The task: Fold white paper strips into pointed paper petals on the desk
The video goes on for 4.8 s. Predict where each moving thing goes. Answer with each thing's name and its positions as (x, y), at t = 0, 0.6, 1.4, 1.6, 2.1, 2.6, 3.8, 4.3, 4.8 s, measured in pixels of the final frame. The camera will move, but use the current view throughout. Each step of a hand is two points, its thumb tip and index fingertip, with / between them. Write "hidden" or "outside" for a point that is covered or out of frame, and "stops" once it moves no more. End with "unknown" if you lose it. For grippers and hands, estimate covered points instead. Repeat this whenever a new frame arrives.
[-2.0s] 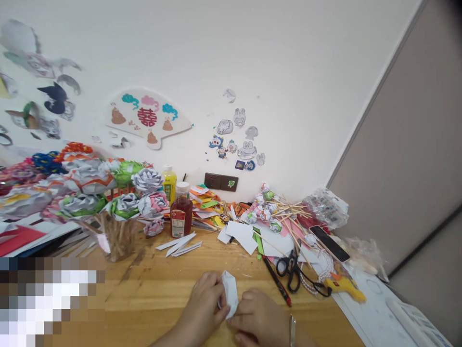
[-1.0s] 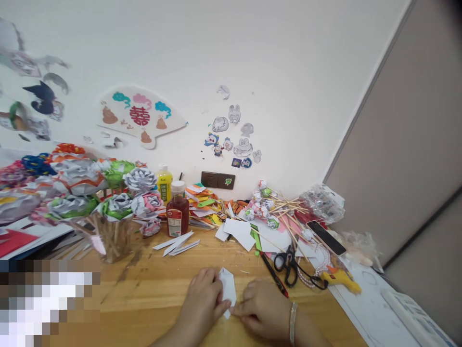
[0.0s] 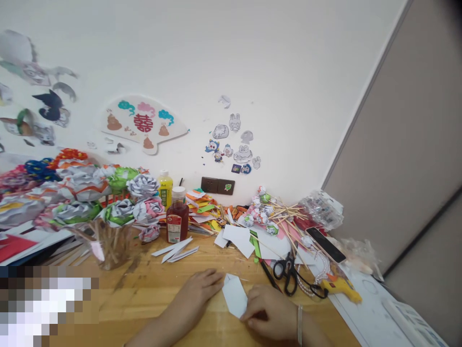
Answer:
white folded paper petal: (235, 295) (232, 290) (229, 291) (228, 291) (227, 291) (228, 290) (224, 286) (225, 286) (229, 292)
left hand: (212, 293)/(230, 282) (213, 293)/(227, 279) (215, 299)/(217, 304) (213, 300)/(215, 303) (214, 294)/(215, 300) (212, 296)/(215, 295) (221, 327)/(232, 304) (223, 331)/(236, 307) (220, 317)/(227, 297)
right hand: (247, 324)/(240, 326) (241, 302)/(244, 306) (242, 302)/(242, 302) (239, 300)/(241, 299) (241, 295)/(240, 297) (235, 302)/(227, 303) (242, 307)/(233, 305) (247, 298)/(236, 295) (241, 310)/(228, 310)

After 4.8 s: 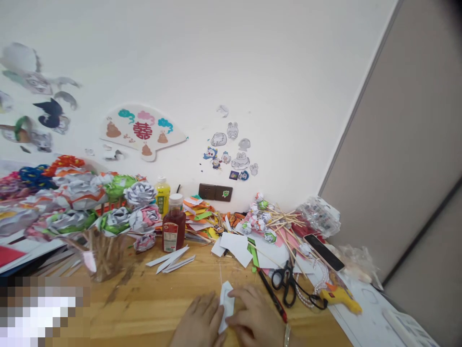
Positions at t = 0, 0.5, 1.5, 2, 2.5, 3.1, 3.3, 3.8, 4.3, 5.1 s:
white folded paper petal: (226, 305) (227, 305) (226, 301) (224, 301) (228, 302) (225, 307) (224, 304) (227, 302) (228, 310) (231, 314)
left hand: (216, 332)/(225, 309) (213, 310)/(216, 312) (211, 301)/(213, 308) (209, 302)/(211, 306) (210, 305)/(217, 303) (216, 311)/(214, 314) (214, 305)/(215, 313) (212, 299)/(214, 302) (218, 308)/(218, 316) (221, 313)/(216, 330)
right hand: (239, 324)/(225, 324) (242, 308)/(235, 301) (239, 302)/(240, 306) (228, 308)/(224, 307) (245, 312)/(234, 311) (234, 307)/(231, 312) (235, 304)/(231, 310) (237, 302)/(235, 299) (231, 311)/(228, 311) (241, 314)/(236, 322)

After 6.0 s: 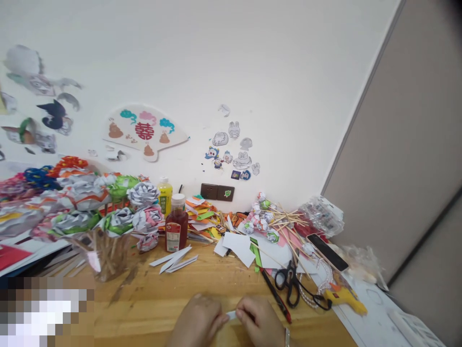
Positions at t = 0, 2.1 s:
white folded paper petal: (231, 315) (227, 291)
left hand: (222, 314)/(216, 326) (209, 292)/(210, 302)

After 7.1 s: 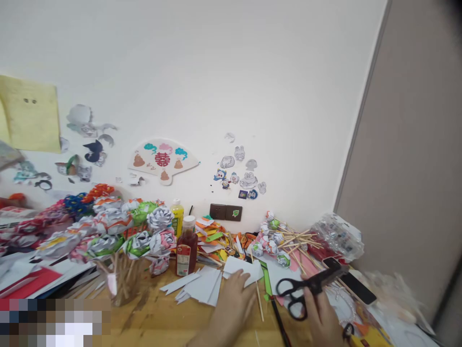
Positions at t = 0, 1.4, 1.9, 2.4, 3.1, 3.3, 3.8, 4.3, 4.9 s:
black scissors: (307, 287) (316, 310) stops
white paper strip: (243, 270) (242, 343) outside outside outside outside outside outside outside
right hand: (298, 294)/(293, 282) (253, 340)/(251, 334) (251, 339)/(244, 342) (252, 337)/(251, 331) (254, 329)/(252, 329) (254, 328)/(252, 328) (254, 330)/(252, 329) outside/(243, 339) outside

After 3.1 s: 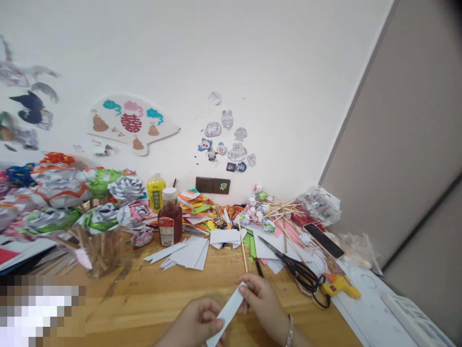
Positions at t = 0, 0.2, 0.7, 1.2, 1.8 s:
left hand: (228, 319)/(220, 319) (229, 317)/(220, 320) (230, 319)/(220, 321) (231, 323)/(219, 327) (233, 329)/(220, 329)
right hand: (237, 288)/(235, 287) (237, 287)/(235, 286) (236, 288)/(235, 287) (228, 322)/(227, 295) (230, 316)/(226, 302)

